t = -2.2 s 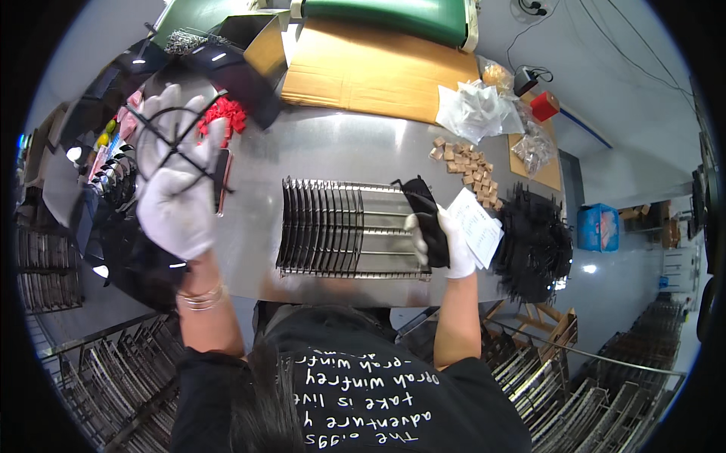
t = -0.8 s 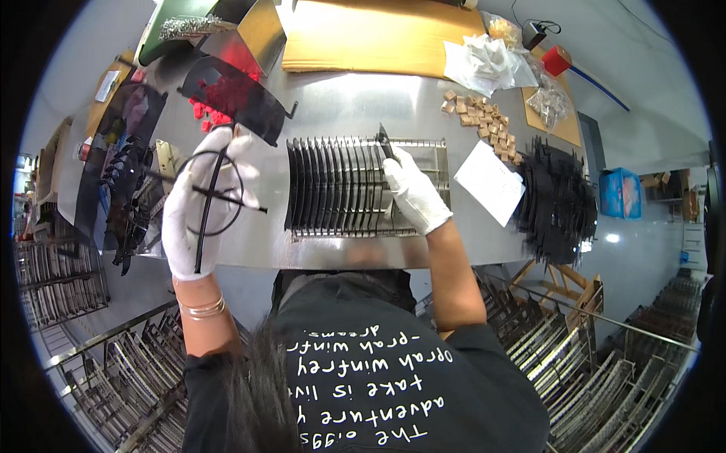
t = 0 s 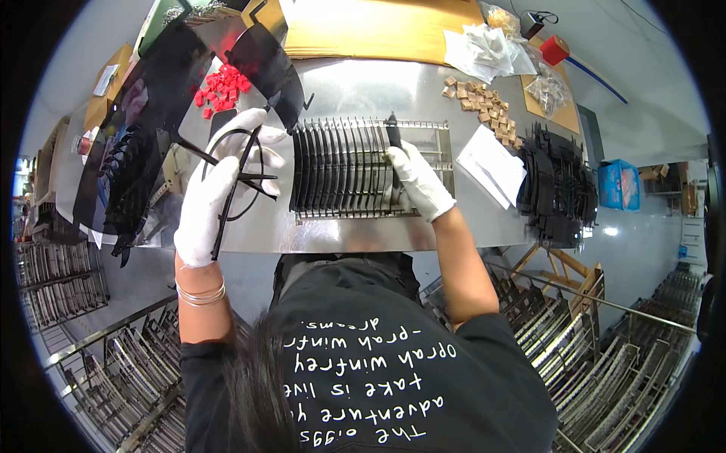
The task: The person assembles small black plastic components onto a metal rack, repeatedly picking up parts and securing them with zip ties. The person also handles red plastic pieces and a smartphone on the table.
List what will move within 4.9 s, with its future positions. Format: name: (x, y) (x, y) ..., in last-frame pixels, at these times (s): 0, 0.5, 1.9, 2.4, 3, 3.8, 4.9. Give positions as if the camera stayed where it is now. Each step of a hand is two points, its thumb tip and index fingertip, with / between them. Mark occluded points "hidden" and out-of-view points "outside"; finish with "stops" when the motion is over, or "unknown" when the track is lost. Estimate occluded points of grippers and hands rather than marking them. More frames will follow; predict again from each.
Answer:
black plastic ring-and-cross sprue: (236, 174) (281, 205) (291, 202) hidden hidden hidden hidden
black plastic ring-and-cross sprue: hidden hidden hidden hidden hidden (595, 189) (235, 80)
dark tinted curved lens: (269, 74) hidden (399, 162) (397, 168) hidden hidden hidden
dark tinted curved lens: (138, 136) (208, 98) (341, 97) (455, 156) hidden hidden hidden
left hand: (233, 153)/(259, 115) (273, 194)/(322, 182) (322, 178)/(341, 184) (95, 149)/(92, 139) (358, 175)/(379, 151) (298, 90)/(308, 89) (219, 93)/(216, 32)
right hand: (388, 150)/(393, 142) (377, 185)/(396, 110) (390, 174)/(412, 141) (473, 139)/(437, 137) (397, 157)/(413, 149) (604, 190)/(599, 186) (473, 185)/(447, 178)

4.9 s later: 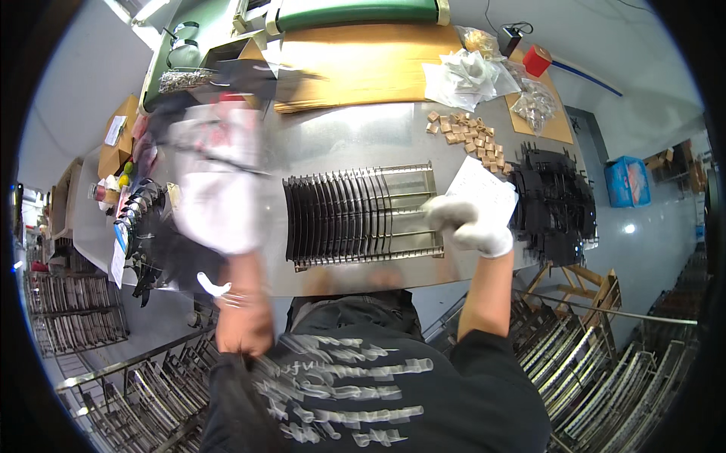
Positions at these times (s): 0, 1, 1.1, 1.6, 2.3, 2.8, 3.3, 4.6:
black plastic ring-and-cross sprue: (221, 159) (254, 209) (253, 209) (248, 214) (211, 224) (267, 226) (255, 261) (79, 189)
dark tinted curved lens: hidden (344, 164) (336, 163) (329, 167) (423, 196) (410, 206) (405, 209) hidden
dark tinted curved lens: hidden (210, 103) (209, 104) (203, 111) (221, 142) (297, 142) (447, 194) (404, 213)
dark tinted curved lens: hidden (152, 253) (151, 259) (154, 266) (127, 221) (175, 192) (200, 196) (434, 202)
left hand: (209, 173)/(199, 114) (219, 195)/(231, 149) (219, 195)/(229, 150) (223, 201)/(224, 156) (177, 208)/(217, 158) (253, 199)/(281, 166) (232, 240)/(275, 204) (96, 189)/(97, 180)
right hand: (444, 228)/(422, 222) (389, 195)/(407, 169) (388, 195)/(400, 176) (391, 196)/(395, 187) (428, 184)/(411, 209) (392, 202)/(417, 177) (451, 189)/(430, 189) (445, 188)/(421, 204)

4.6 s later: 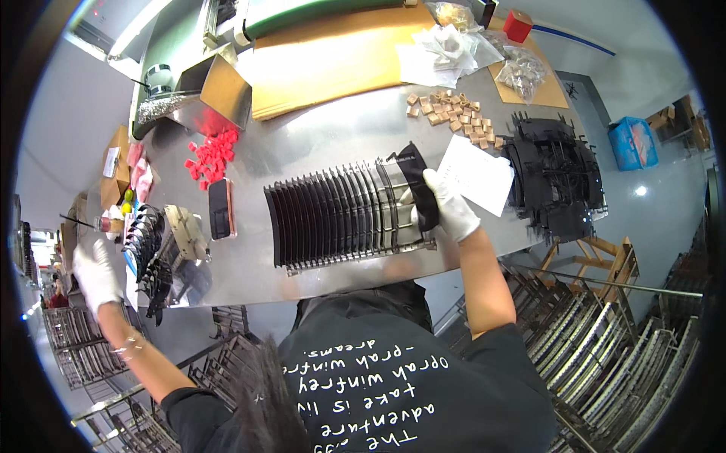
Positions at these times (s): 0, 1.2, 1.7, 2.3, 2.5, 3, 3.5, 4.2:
black plastic ring-and-cross sprue: hidden hidden hidden (583, 168) (491, 163) (251, 144) (214, 214) (223, 231)
dark tinted curved lens: hidden hidden hidden hidden hidden hidden (413, 196) (396, 207)
dark tinted curved lens: hidden hidden hidden hidden hidden hidden (275, 142) (433, 185)
left hand: (94, 224)/(94, 216) (332, 219)/(332, 194) (400, 238)/(417, 212) (318, 152)/(323, 126) (469, 185)/(464, 106) (308, 160)/(245, 69) (200, 216)/(179, 172) (187, 210)/(230, 163)
right hand: (429, 172)/(408, 192) (389, 180)/(398, 177) (512, 167)/(512, 174) (591, 161)/(589, 159) (528, 163)/(532, 149) (448, 193)/(431, 170) (407, 183)/(402, 183) (445, 170)/(422, 184)

